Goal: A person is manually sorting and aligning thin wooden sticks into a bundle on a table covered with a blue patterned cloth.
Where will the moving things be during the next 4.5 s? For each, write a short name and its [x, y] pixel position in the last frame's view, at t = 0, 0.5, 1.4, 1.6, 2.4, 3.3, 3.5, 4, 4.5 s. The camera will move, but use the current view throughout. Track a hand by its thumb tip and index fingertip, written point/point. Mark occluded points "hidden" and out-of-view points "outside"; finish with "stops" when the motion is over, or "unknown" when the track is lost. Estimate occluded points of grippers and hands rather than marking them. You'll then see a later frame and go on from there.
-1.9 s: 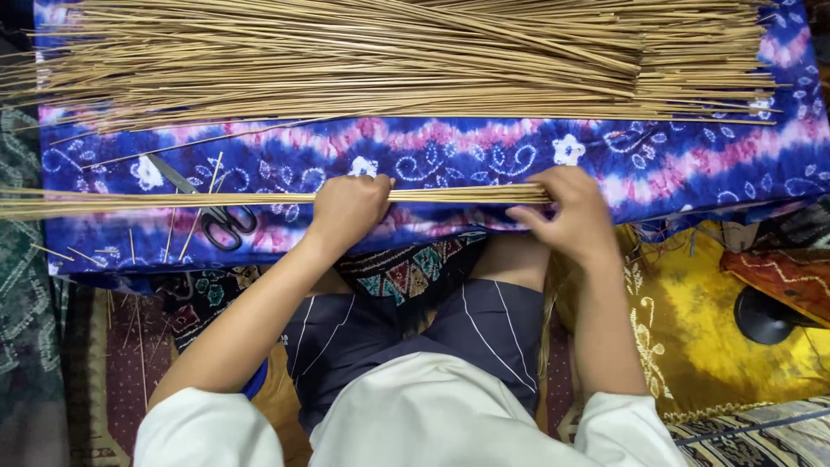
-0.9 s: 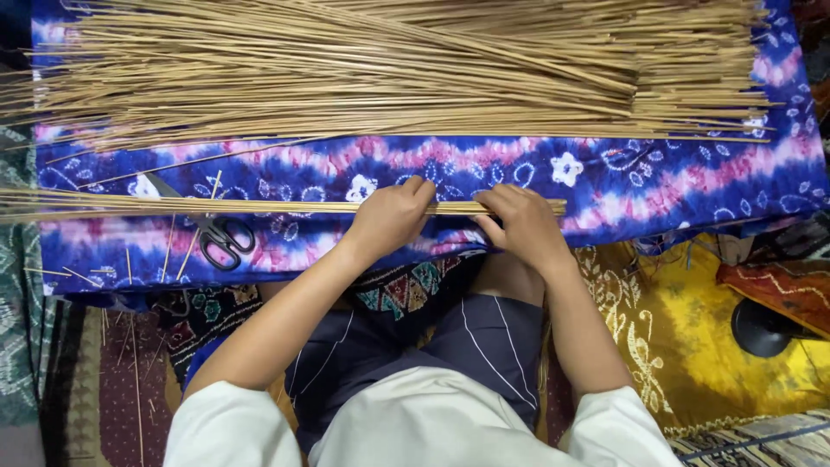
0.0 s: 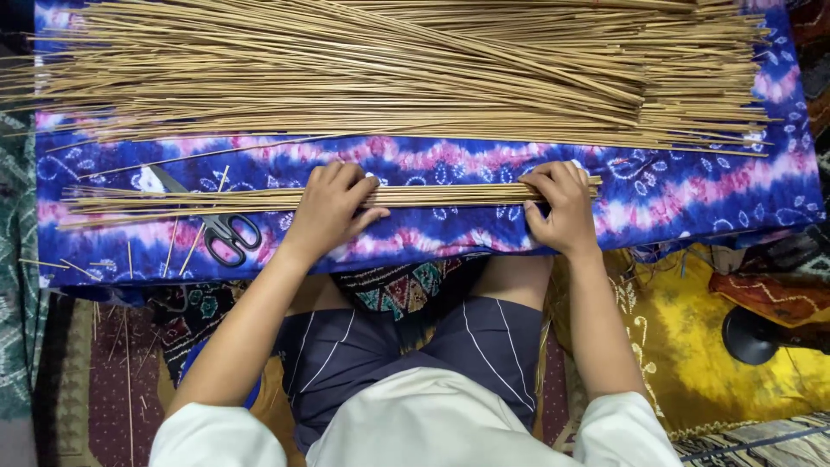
single thin wooden stick: hidden hidden [349, 139] [342, 150] [338, 196] [333, 205] stops
left hand: [387, 210]/[377, 185] [374, 135]/[372, 133] [360, 142]/[372, 134] [378, 153]/[385, 143] [375, 195]/[382, 191] [383, 199]/[389, 199] [389, 200]/[396, 205] [378, 197]/[396, 204] [367, 195]/[390, 199]
right hand: [522, 203]/[521, 182] [505, 130]/[502, 116] [503, 136]/[496, 115] [512, 133]/[490, 140] [485, 191]/[468, 192] [471, 197]/[456, 196] [468, 198]/[454, 200] [472, 196]/[454, 200] [478, 193]/[459, 199]

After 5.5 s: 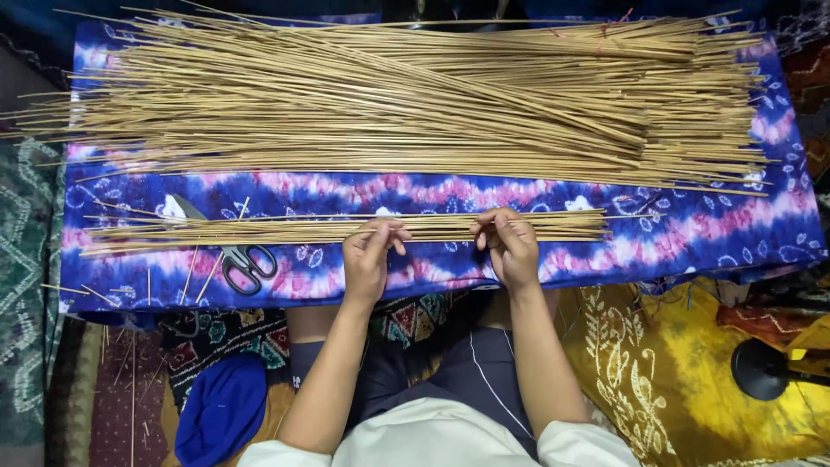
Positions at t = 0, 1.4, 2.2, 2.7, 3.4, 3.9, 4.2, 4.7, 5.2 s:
single thin wooden stick: [348, 231] [368, 232] [362, 233] [345, 241] [337, 235] [323, 232] [313, 234] stops
left hand: [385, 223]/[401, 223] [400, 228]/[417, 227] [397, 226]/[413, 227] [409, 235]/[420, 235] [405, 230]/[416, 227] [394, 224]/[407, 225] stops
right hand: [501, 216]/[481, 219] [490, 225]/[470, 223] [496, 224]/[479, 228] [486, 229]/[471, 231] [494, 222]/[477, 225] [519, 213]/[497, 213] [507, 217]/[489, 217] [529, 210]/[521, 204] [539, 211]/[525, 200]

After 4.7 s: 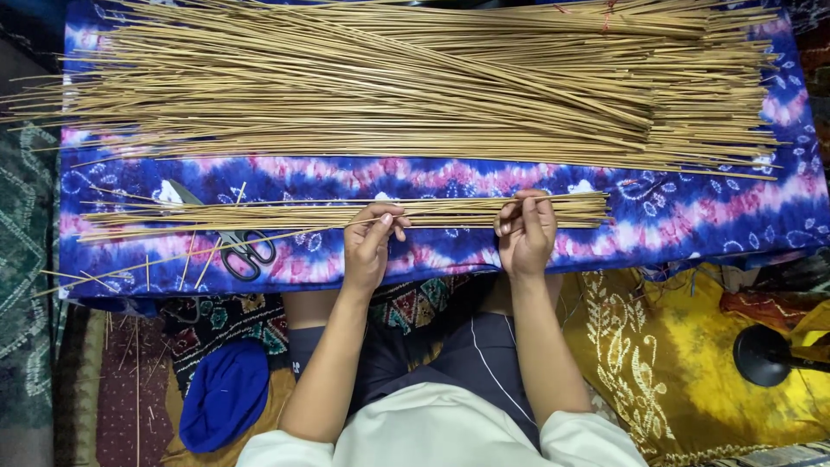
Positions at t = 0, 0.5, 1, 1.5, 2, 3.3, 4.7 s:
single thin wooden stick: [311, 231] [311, 229] [311, 227] [310, 228] [316, 229] [354, 224] [357, 219]
left hand: [389, 215]/[403, 211] [391, 218]/[403, 212] [390, 220]/[402, 215] [398, 223]/[408, 219] [388, 216]/[402, 215] [407, 219]/[416, 215] [395, 217]/[403, 213]
right hand: [532, 199]/[523, 193] [541, 200]/[528, 189] [526, 202]/[522, 198] [539, 199]/[516, 205] [516, 205]/[497, 207] [499, 211]/[484, 214] [527, 204]/[508, 205]

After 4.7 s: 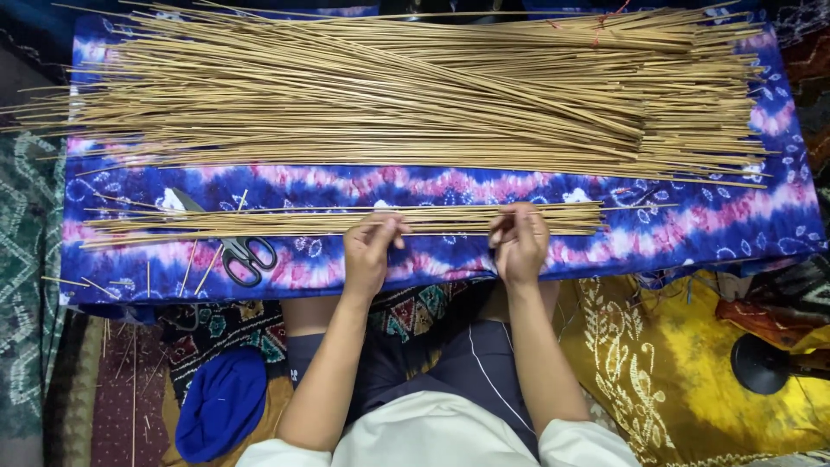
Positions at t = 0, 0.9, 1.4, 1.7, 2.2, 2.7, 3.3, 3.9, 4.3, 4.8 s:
single thin wooden stick: [357, 223] [350, 223] [349, 222] [352, 221] [338, 223] [318, 231] [319, 228] [318, 229] [312, 221] [311, 233]
right hand: [525, 208]/[506, 209] [515, 213]/[499, 213] [496, 214]/[480, 217] [511, 210]/[493, 213] [511, 208]/[493, 211] [502, 206]/[483, 210] [515, 204]/[493, 206] [512, 205]/[488, 204] [507, 211]/[489, 214] [513, 206]/[494, 208]

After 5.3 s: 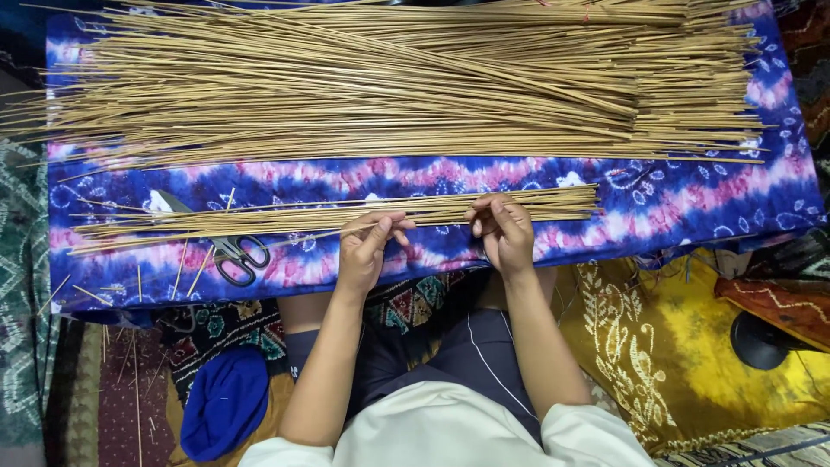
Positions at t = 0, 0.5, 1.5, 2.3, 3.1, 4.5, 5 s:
single thin wooden stick: [305, 237] [302, 234] [302, 230] [298, 227] [295, 231] [326, 208] hidden
left hand: [387, 217]/[403, 212] [380, 217]/[399, 210] [396, 217]/[406, 213] [391, 214]/[401, 212] [384, 212]/[395, 209] [371, 212]/[378, 208] [368, 215]/[380, 210]
right hand: [497, 201]/[477, 205] [500, 201]/[479, 204] [497, 199]/[479, 203] [510, 197]/[493, 194] [464, 224]/[463, 219] [490, 198]/[487, 197] [489, 201]/[487, 201]

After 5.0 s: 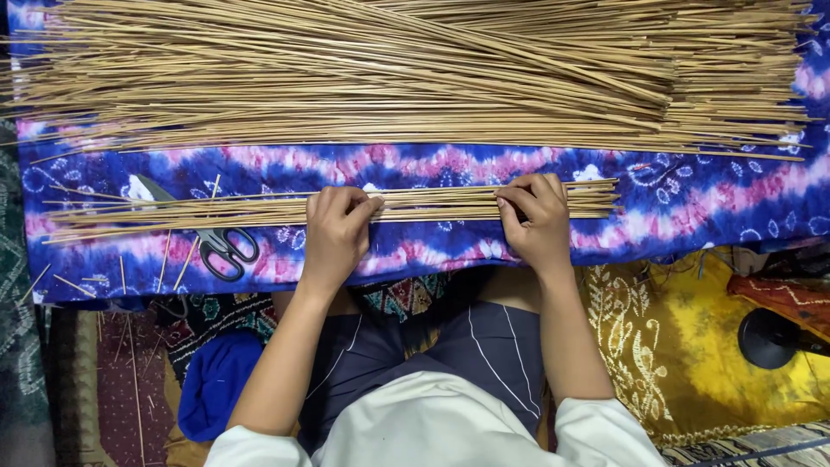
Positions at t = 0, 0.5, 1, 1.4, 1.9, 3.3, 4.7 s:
single thin wooden stick: hidden hidden hidden hidden [405, 88] [410, 213] [375, 226]
left hand: [367, 211]/[380, 206] [371, 210]/[378, 204] [365, 204]/[370, 195] [407, 119]/[415, 92] [408, 90]/[414, 82] [374, 213]/[386, 209] [378, 232]/[391, 224]
right hand: [498, 198]/[495, 198] [504, 198]/[499, 194] [516, 190]/[509, 187] [522, 119]/[521, 105] [521, 101]/[520, 96] [498, 198]/[473, 199] [486, 207]/[467, 210]

